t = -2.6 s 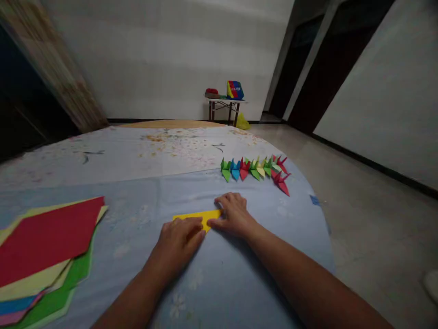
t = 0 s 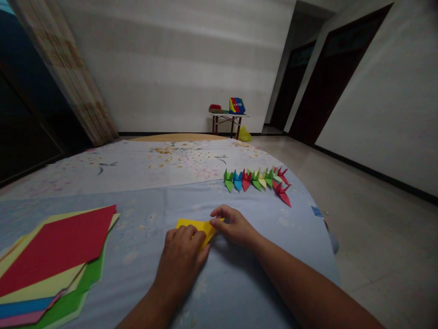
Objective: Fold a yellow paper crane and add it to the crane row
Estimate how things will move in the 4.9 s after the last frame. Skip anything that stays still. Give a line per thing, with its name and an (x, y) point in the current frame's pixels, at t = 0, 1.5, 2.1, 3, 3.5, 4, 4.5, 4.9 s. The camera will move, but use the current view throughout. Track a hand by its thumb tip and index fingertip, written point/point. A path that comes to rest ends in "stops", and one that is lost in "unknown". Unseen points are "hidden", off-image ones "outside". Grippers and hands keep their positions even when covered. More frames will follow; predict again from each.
yellow origami paper: (198, 229) (205, 239) (204, 240) (201, 234) (200, 234) (201, 233) stops
left hand: (207, 244)/(206, 241) (195, 241)/(197, 236) (195, 243)/(197, 236) (198, 249)/(204, 247) (197, 249)/(207, 243) (203, 247)/(208, 242) (199, 245)/(207, 240) (204, 247)/(206, 243)
right hand: (211, 221)/(211, 217) (209, 227)/(207, 224) (224, 264)/(214, 249) (209, 230)/(208, 225) stops

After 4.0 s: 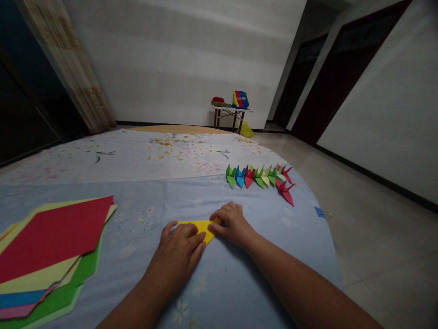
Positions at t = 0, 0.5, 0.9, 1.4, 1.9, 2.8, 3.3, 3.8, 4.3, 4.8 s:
left hand: (204, 244)/(209, 238) (200, 241)/(208, 237) (205, 243)/(207, 239) (204, 244)/(209, 233) (204, 243)/(208, 232) (204, 243)/(207, 226) (212, 262)/(214, 248) (216, 282)/(213, 249) (222, 276)/(215, 246) (223, 276)/(217, 247)
right hand: (210, 227)/(211, 221) (210, 227)/(211, 220) (210, 227)/(212, 219) (210, 224)/(218, 208) (222, 219)/(230, 202) (226, 220)/(235, 195) (216, 227)/(222, 203) (211, 237)/(214, 208) (214, 229)/(220, 204) (215, 228)/(212, 215)

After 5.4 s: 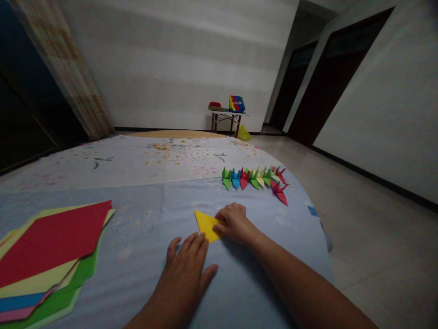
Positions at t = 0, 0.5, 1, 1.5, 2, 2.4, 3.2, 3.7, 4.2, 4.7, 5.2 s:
yellow origami paper: (208, 227) (202, 217) (202, 222) (203, 230) (204, 234) (206, 233) (203, 235) (199, 243) (197, 243) (197, 244) (212, 233)
left hand: (214, 266)/(212, 243) (198, 231)/(195, 220) (198, 232)/(192, 217) (197, 227)/(197, 218) (195, 230)/(195, 216) (198, 232)/(198, 217) (195, 234)/(202, 223) (197, 226)/(188, 215) (201, 227)/(196, 217) (196, 220)/(196, 223) (205, 245)/(210, 227)
right hand: (215, 229)/(215, 221) (209, 220)/(213, 221) (207, 228)/(205, 228) (202, 236)/(206, 237) (209, 229)/(210, 205) (209, 230)/(201, 222) (215, 226)/(207, 224) (210, 237)/(202, 227) (207, 234)/(203, 228) (209, 230)/(207, 230) (220, 223)/(217, 224)

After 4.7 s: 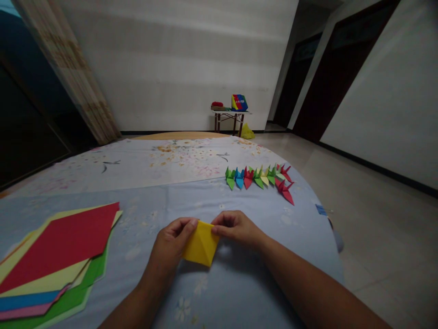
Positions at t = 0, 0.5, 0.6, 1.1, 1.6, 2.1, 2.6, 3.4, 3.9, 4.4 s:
yellow origami paper: (201, 244) (216, 234) (216, 234) (218, 235) (215, 236) (217, 234) (218, 236) (215, 240) (215, 239) (213, 235)
left hand: (199, 221)/(200, 224) (209, 245)/(214, 227) (215, 252)/(218, 233) (217, 254)/(220, 237) (217, 253)/(219, 236) (218, 253)/(221, 238) (220, 259)/(220, 243) (226, 259)/(222, 243) (229, 261)/(223, 243) (224, 254)/(221, 240)
right hand: (212, 231)/(211, 230) (224, 223)/(221, 224) (224, 224)/(222, 225) (224, 223)/(223, 222) (218, 225)/(209, 218) (230, 227)/(221, 225) (221, 224)/(213, 219) (221, 228)/(216, 224) stops

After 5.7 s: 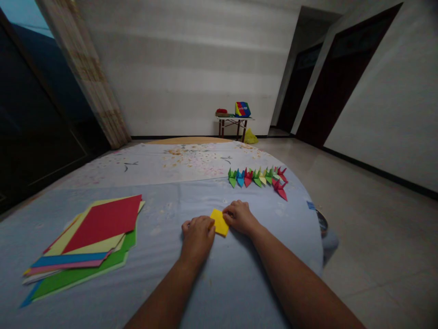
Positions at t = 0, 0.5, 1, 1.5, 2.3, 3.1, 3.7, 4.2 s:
yellow origami paper: (219, 223) (220, 235) (219, 236) (218, 237) (220, 238) stops
left hand: (212, 227)/(216, 223) (218, 240)/(218, 236) (218, 244)/(220, 234) (219, 255)/(216, 241) (218, 247)/(219, 242) (218, 247)/(219, 236) (218, 247)/(220, 234) (218, 252)/(222, 234)
right hand: (225, 215)/(223, 215) (224, 226)/(225, 226) (213, 220)/(221, 220) (216, 215)/(221, 218) (215, 221)/(221, 219) (230, 230)/(235, 220) (228, 251)/(219, 231) (228, 249)/(220, 231)

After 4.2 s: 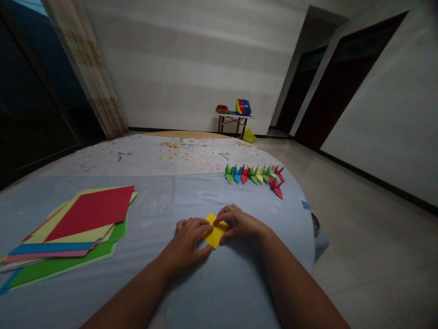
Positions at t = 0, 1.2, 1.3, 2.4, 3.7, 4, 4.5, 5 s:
left hand: (210, 248)/(215, 230) (206, 233)/(209, 228) (204, 233)/(208, 227) (206, 232)/(211, 225) (208, 245)/(217, 237) (209, 245)/(218, 238) stops
right hand: (220, 245)/(213, 226) (219, 246)/(212, 224) (221, 244)/(213, 225) (222, 228)/(221, 229) (213, 225)/(211, 222) (215, 222)/(215, 220) stops

